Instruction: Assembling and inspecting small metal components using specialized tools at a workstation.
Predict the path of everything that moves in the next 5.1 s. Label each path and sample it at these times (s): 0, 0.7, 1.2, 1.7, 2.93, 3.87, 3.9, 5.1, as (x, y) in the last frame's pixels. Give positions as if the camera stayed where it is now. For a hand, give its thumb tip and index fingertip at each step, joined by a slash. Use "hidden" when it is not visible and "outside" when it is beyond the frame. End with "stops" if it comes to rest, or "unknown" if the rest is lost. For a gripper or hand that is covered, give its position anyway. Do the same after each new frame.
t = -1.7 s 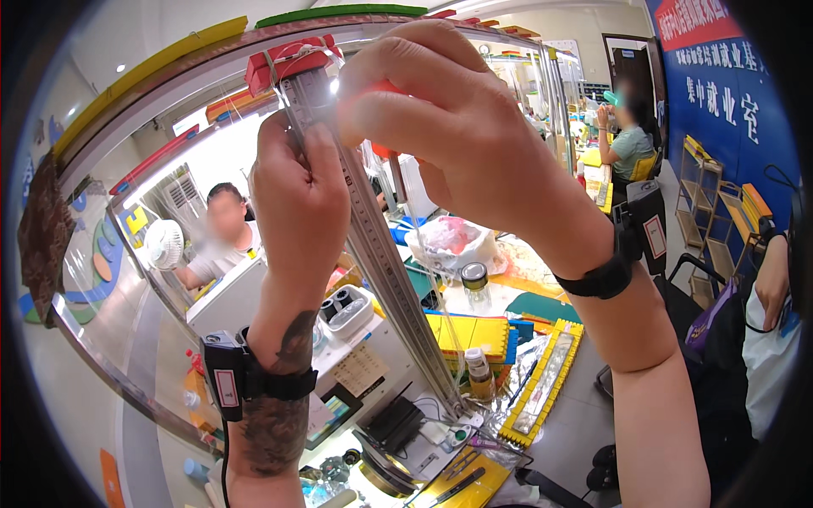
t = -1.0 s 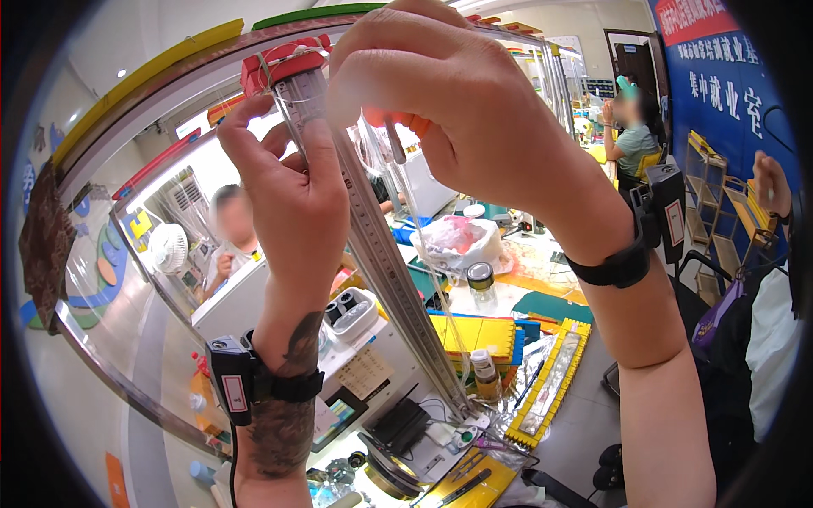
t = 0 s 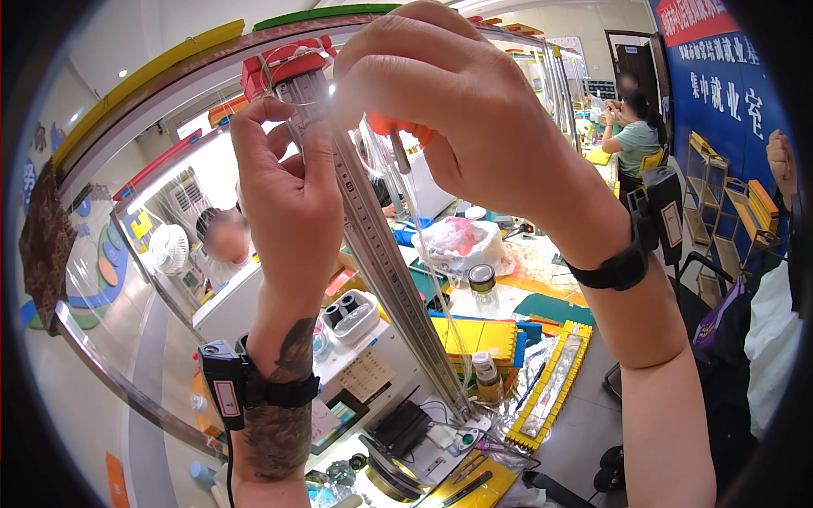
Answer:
orange-handled screwdriver: (387, 122) (380, 86) (394, 88) (375, 71) (386, 88) (371, 60) (373, 58) (362, 96)
left hand: (322, 121)/(293, 106) (321, 123)/(288, 102) (320, 122)/(284, 104) (320, 120)/(290, 104) (320, 122)/(294, 103) (319, 120)/(290, 120) (319, 119)/(289, 120) (311, 196)/(257, 163)
right hand: (381, 108)/(356, 110) (360, 94)/(369, 72) (372, 104)/(367, 81) (340, 99)/(363, 79) (384, 91)/(346, 97) (379, 108)/(335, 23) (377, 111)/(334, 35) (361, 57)/(356, 84)

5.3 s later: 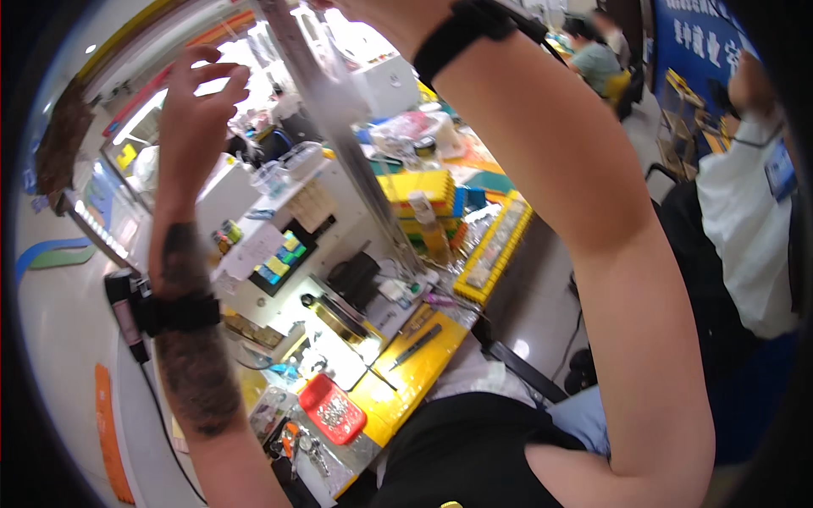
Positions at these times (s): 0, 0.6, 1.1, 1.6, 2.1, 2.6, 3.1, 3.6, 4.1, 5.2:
orange-handled screwdriver: (386, 52) (502, 167) (499, 159) hidden hidden hidden hidden hidden (483, 183) (483, 183)
left hand: (246, 68)/(221, 55) (227, 376)/(217, 365) (246, 413)/(240, 426) (303, 391)/(295, 389) (301, 383)/(293, 383) (316, 377)/(309, 379) (267, 378)/(259, 367) (299, 412)/(295, 403) (354, 412)/(348, 402) (365, 416)/(358, 410)
right hand: outside (502, 170)/(503, 160) (509, 155)/(508, 150) (332, 384)/(333, 383) (325, 362)/(320, 361) (347, 416)/(346, 412) (403, 395)/(405, 393) (410, 381)/(410, 376) (406, 384)/(408, 379) (472, 357)/(475, 346)

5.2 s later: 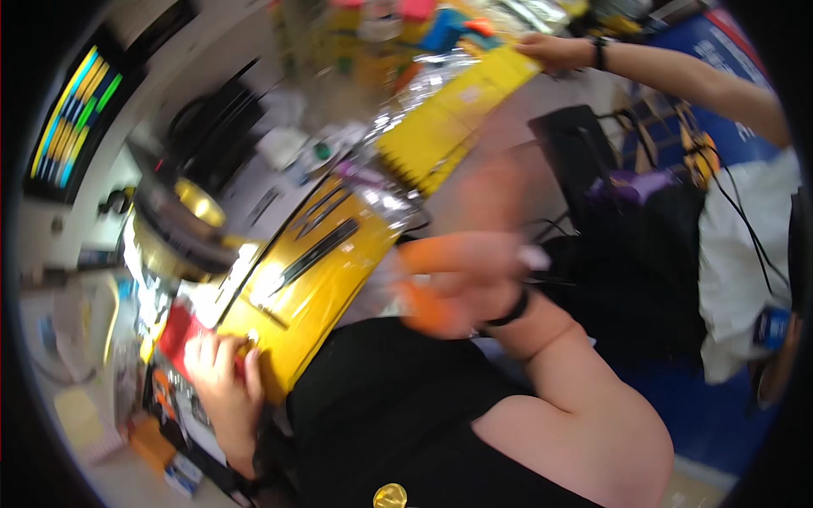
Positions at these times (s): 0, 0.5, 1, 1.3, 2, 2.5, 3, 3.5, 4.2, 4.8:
left hand: (250, 354)/(241, 347) (252, 349)/(242, 344) (254, 352)/(245, 349) (259, 354)/(248, 350) (158, 346)/(164, 347) (141, 306)/(142, 302) (137, 298)/(138, 294) (155, 329)/(144, 298) (179, 316)/(139, 292) (172, 330)/(132, 312)
right hand: (465, 343)/(480, 333) (338, 350)/(338, 341) (318, 357)/(310, 352) (304, 356)/(298, 351) (179, 347)/(179, 338) (159, 292)/(160, 297) (155, 291)/(155, 290) (159, 290)/(161, 294) (168, 310)/(162, 298) (165, 298)/(158, 292)

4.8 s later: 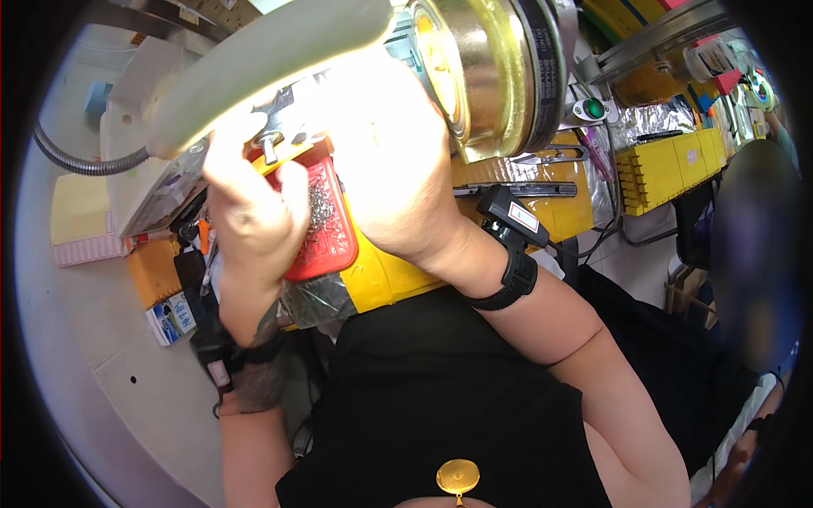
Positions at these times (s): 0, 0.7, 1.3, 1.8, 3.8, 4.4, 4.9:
left hand: (277, 167)/(244, 116) (259, 119)/(269, 111) unknown
right hand: (330, 123)/(322, 109) (287, 122)/(287, 113) outside outside (334, 150)/(315, 147) (331, 137)/(324, 159) (320, 162)/(310, 181)

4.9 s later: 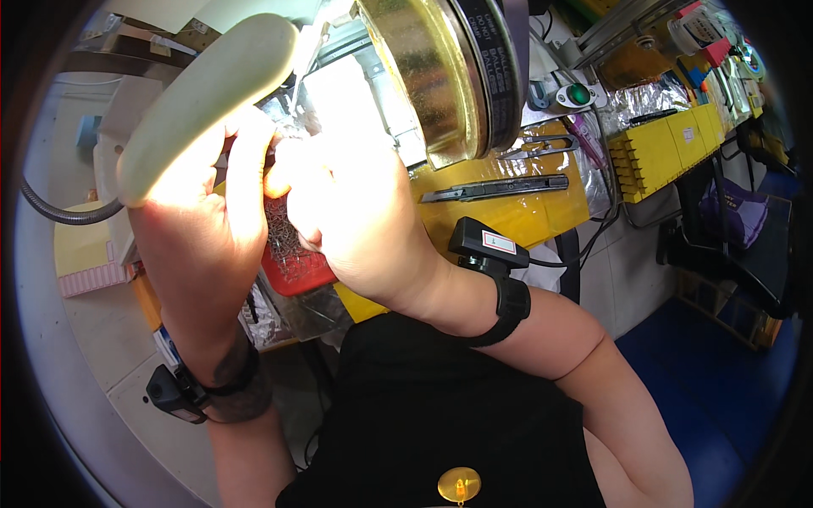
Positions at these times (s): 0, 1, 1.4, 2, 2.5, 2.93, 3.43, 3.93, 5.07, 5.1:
left hand: (243, 130)/(245, 124) (255, 132)/(256, 121) (253, 131)/(251, 120) (238, 156)/(234, 134) (277, 194)/(251, 134) (280, 193)/(253, 132) (286, 189)/(254, 126) (319, 448)/(304, 408) unknown
right hand: (290, 182)/(284, 202) (288, 178)/(285, 201) (297, 159)/(307, 186) (298, 136)/(293, 138) (292, 173)/(283, 119) (297, 150)/(287, 136) (295, 155)/(278, 126) (347, 239)/(346, 221) (494, 212)/(521, 174) (507, 207)/(540, 154)

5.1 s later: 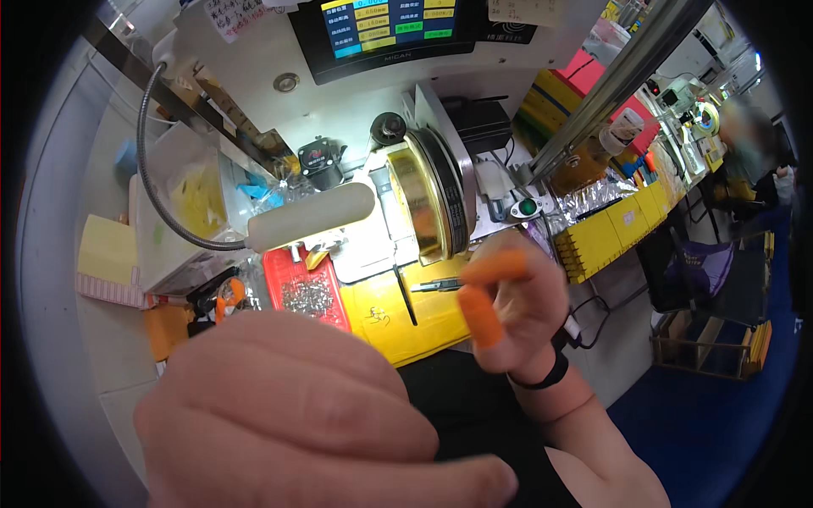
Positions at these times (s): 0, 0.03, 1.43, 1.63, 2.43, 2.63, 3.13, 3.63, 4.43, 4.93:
left hand: outside outside (273, 260)/(268, 242) (277, 256)/(271, 234) (324, 262)/(323, 221) (324, 267)/(328, 231) (316, 260)/(306, 247) (309, 257)/(290, 252) (308, 292)/(306, 290) (315, 296)/(314, 296)
right hand: (452, 290)/(464, 271) (456, 286)/(470, 261) (380, 207)/(439, 98) (395, 192)/(457, 78) (397, 189)/(477, 52) (397, 191)/(459, 74) (401, 177)/(442, 81) (408, 182)/(445, 102) (429, 163)/(443, 149) (434, 164)/(442, 148)

